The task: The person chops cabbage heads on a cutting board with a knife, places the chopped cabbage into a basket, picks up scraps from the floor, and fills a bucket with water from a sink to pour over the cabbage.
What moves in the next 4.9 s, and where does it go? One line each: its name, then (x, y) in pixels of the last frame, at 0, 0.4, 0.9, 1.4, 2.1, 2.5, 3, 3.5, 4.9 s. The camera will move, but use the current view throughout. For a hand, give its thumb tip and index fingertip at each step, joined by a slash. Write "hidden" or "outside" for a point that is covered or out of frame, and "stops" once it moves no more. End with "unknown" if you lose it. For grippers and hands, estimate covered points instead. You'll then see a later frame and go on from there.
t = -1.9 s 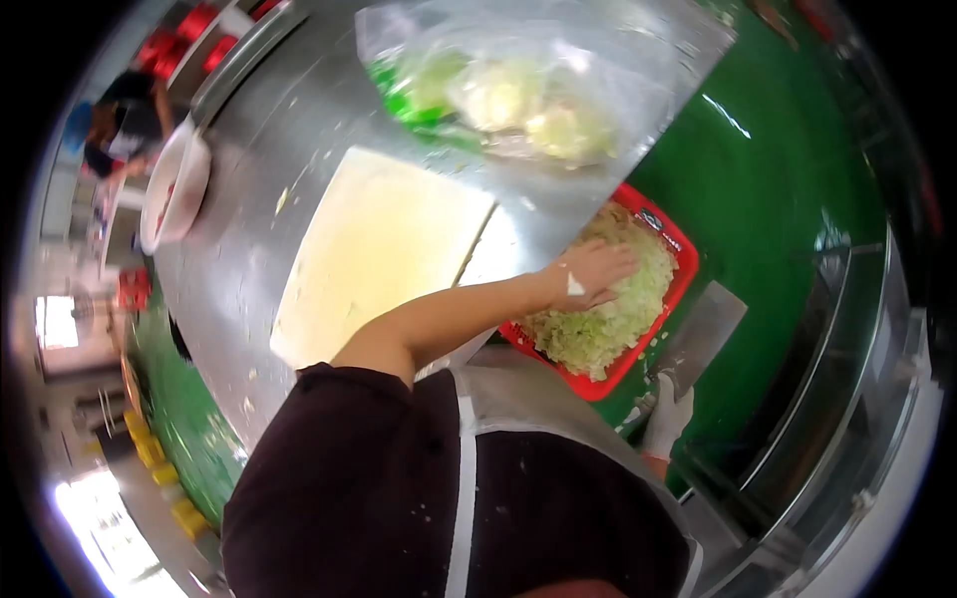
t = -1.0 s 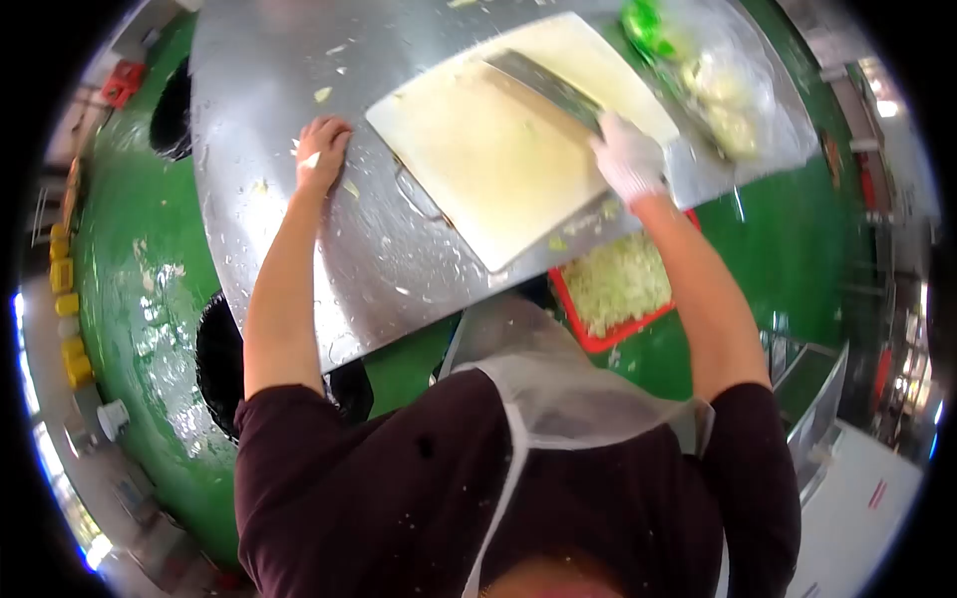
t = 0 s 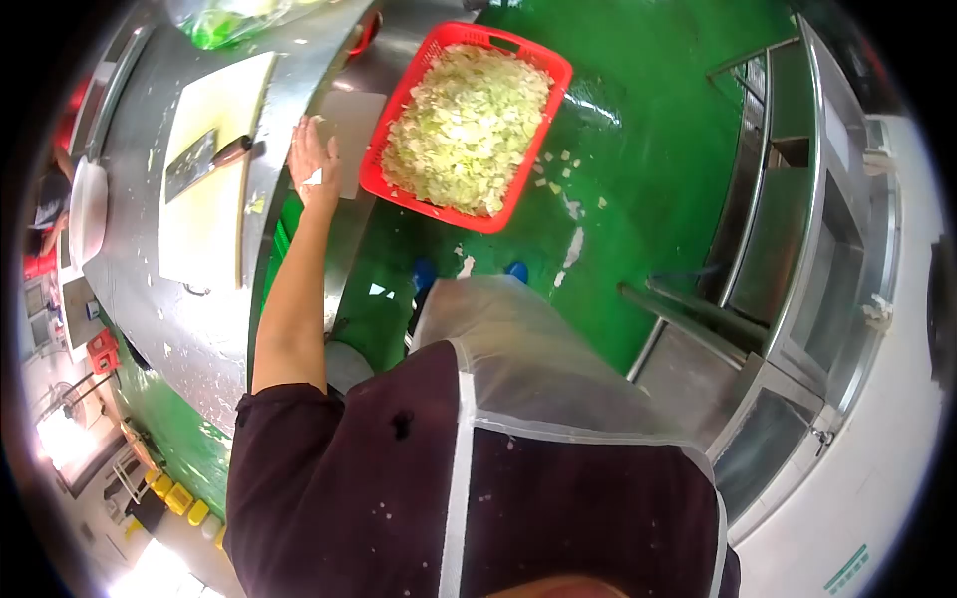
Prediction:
handful of cabbage scraps: (553, 170) (553, 170) (553, 170) (553, 170) (553, 170) (553, 170) (553, 170) (553, 170) (549, 193)
left hand: (333, 139)/(310, 118) (434, 170)/(421, 153) (485, 135)/(471, 108) (500, 80)/(498, 60) (476, 143)/(467, 122) (487, 115)/(485, 105) (474, 97)/(473, 87) (563, 168)/(565, 161) (551, 203)/(551, 193)
right hand: (621, 394)/(625, 391) (641, 294)/(643, 294) (625, 241)/(625, 247) (617, 226)/(618, 229) (612, 218)/(612, 219) (627, 235)/(628, 238) (602, 213)/(602, 215) (594, 232)/(592, 231) (604, 226)/(604, 230)

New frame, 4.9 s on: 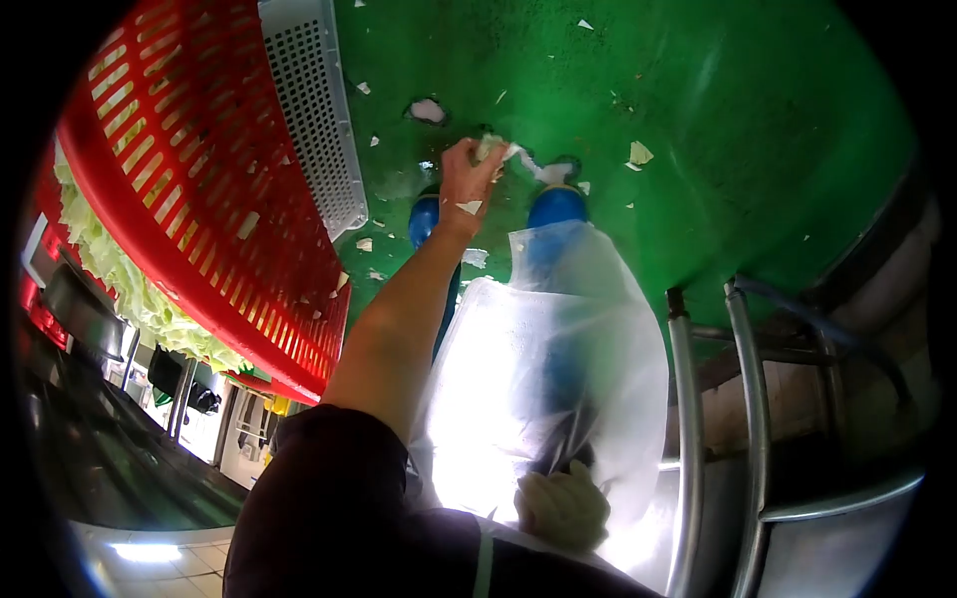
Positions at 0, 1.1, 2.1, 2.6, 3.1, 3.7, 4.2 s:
left hand: (498, 172)/(495, 143) (494, 309)/(526, 295) (163, 302)/(130, 271) (272, 394)/(282, 380) (122, 448)/(93, 432) outside outside
right hand: (536, 476)/(538, 482) (512, 499)/(511, 502) (474, 504)/(483, 487) outside outside/(534, 596) outside (501, 594)/(502, 589)

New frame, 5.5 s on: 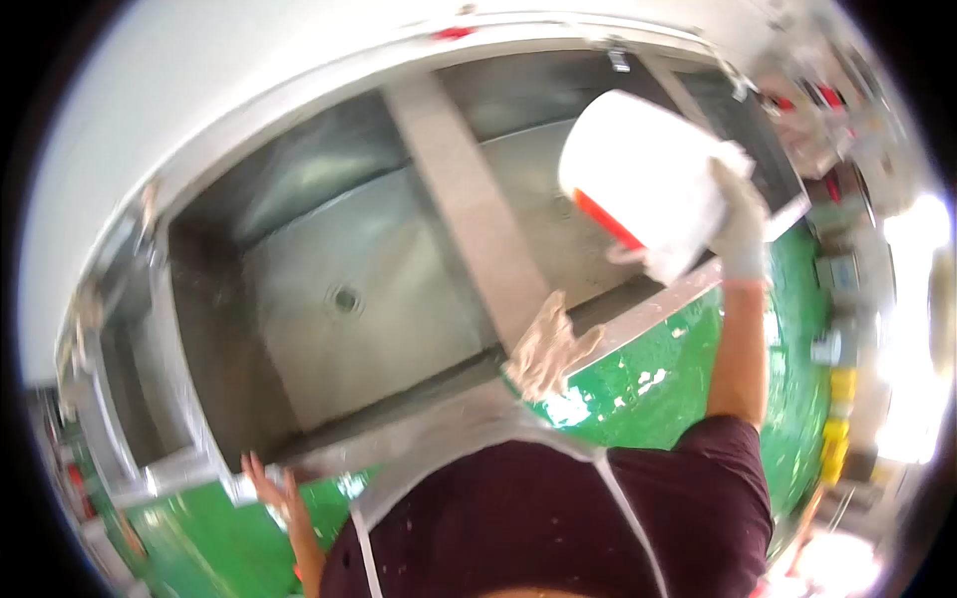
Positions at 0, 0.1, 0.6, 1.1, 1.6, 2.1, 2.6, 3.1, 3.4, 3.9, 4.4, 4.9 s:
white plastic bucket: (646, 182) (609, 179) (282, 358) (350, 358) (270, 357) (190, 525) outside outside (395, 590) outside outside outside
left hand: (283, 469)/(250, 452) (280, 439)/(246, 414) (245, 384)/(230, 364) (320, 370)/(320, 372) (273, 402)/(277, 390) (251, 577)/(232, 550) outside (424, 595)/(420, 588) (409, 591)/(404, 579) outside/(355, 597) outside outside
right hand: (716, 191)/(716, 167) (720, 200)/(718, 157) (302, 299)/(307, 300) (319, 311)/(327, 302) (252, 384)/(234, 364) outside outside outside outside outside outside outside

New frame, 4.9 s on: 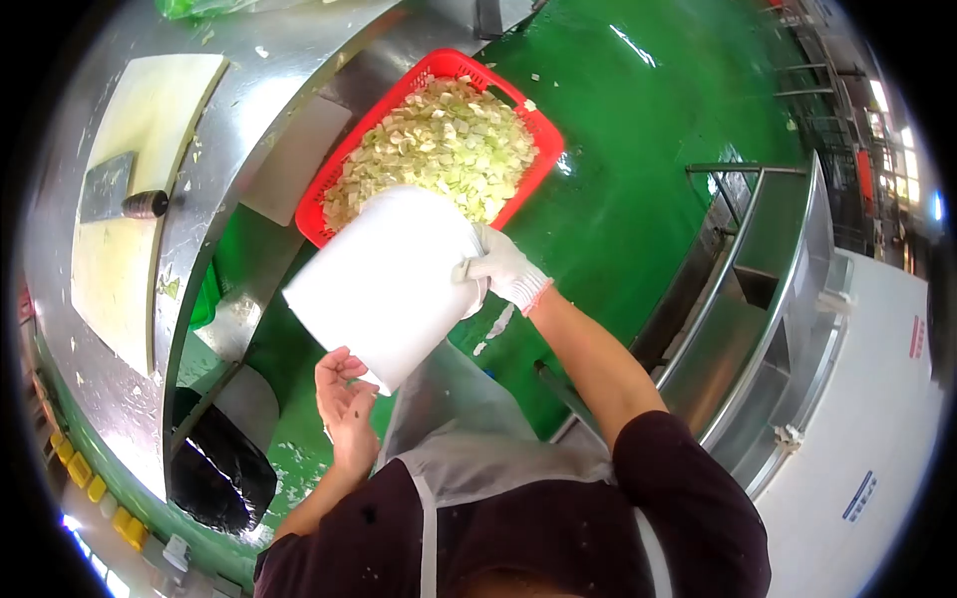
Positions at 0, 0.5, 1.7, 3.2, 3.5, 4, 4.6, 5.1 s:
white plastic bucket: (389, 287) (650, 394) (616, 568) (562, 277) (587, 230) (614, 187) (568, 190) (505, 222)
left hand: (368, 386)/(345, 350) (539, 478)/(520, 433) (630, 550)/(644, 535) (509, 156)/(513, 136) (551, 113)/(557, 92) (513, 119)/(508, 103) (491, 161)/(493, 141) (468, 210)/(463, 201)
right hand: (456, 274)/(444, 238) (693, 424)/(711, 377) (621, 582)/(631, 574) (589, 349)/(594, 345) (614, 279)/(619, 283) (640, 225)/(641, 221) (601, 225)/(601, 220) (529, 234)/(525, 225)

